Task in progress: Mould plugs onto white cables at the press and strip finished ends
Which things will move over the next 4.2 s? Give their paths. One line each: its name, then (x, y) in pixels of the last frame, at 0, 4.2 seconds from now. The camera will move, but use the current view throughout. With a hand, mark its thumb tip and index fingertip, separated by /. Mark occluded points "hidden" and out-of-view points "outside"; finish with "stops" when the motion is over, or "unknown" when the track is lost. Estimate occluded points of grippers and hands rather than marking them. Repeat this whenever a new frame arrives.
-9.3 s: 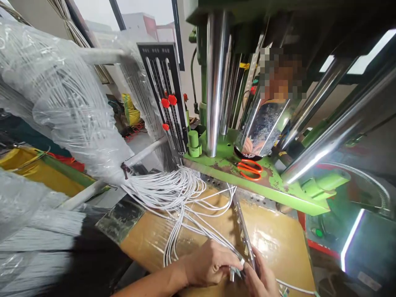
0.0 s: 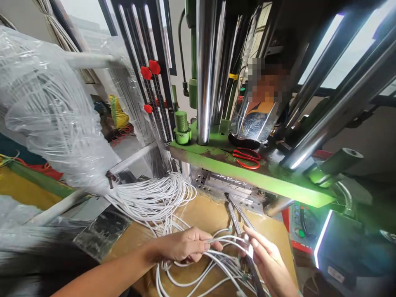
bunch of white cables: (213, 241) (218, 206)
left hand: (214, 247)/(221, 252) (226, 178)/(221, 179)
right hand: (252, 238)/(243, 227) (248, 182)/(244, 179)

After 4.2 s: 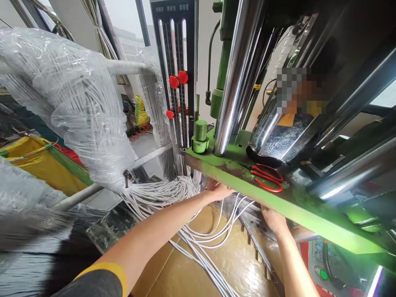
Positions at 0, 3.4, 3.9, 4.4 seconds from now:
bunch of white cables: (225, 221) (219, 237) stops
bunch of white cables: (207, 266) (207, 266) (227, 277) (229, 271)
left hand: (237, 192)/(231, 192) outside/(190, 290) (210, 270)/(211, 271) (217, 263)/(219, 266)

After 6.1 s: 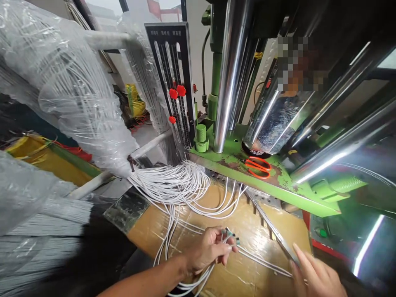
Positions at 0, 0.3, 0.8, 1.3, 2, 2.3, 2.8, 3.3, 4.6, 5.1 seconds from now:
metal fixture bar with pegs: (272, 228) (268, 224) (252, 234) (250, 233) (251, 234) (251, 234) (252, 234) hidden (254, 238) (254, 236)
bunch of white cables: (207, 260) (211, 252) (217, 267) (217, 268) (218, 272) (218, 271) (218, 272) (214, 262) (212, 252) (213, 250)
left hand: (235, 249)/(231, 245) (237, 244)/(237, 243) (235, 272)/(249, 275) (239, 269)/(249, 274) (243, 275)/(250, 276) (243, 276)/(250, 276) (241, 276)/(250, 277) (243, 254)/(243, 250) (237, 230)/(241, 231) (241, 231)/(247, 234)
right hand: (291, 256)/(290, 243) (284, 248)/(281, 238) (253, 263)/(250, 247) (251, 263)/(252, 246) (252, 263)/(253, 247) (251, 263)/(252, 245) (251, 262)/(249, 245) unknown

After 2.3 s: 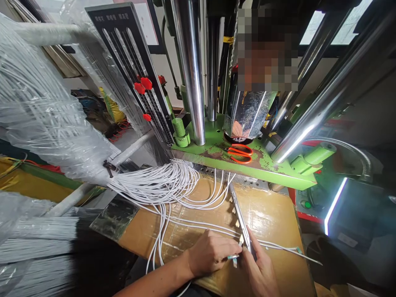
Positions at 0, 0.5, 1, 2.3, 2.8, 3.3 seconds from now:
bunch of white cables: (212, 257) (212, 258) (208, 249) (204, 241) (206, 239) (207, 236)
left hand: (236, 257)/(242, 255) (234, 257)/(243, 256) (234, 237)/(235, 233) (227, 216)/(231, 217) (231, 216)/(237, 219) (226, 206)/(230, 207)

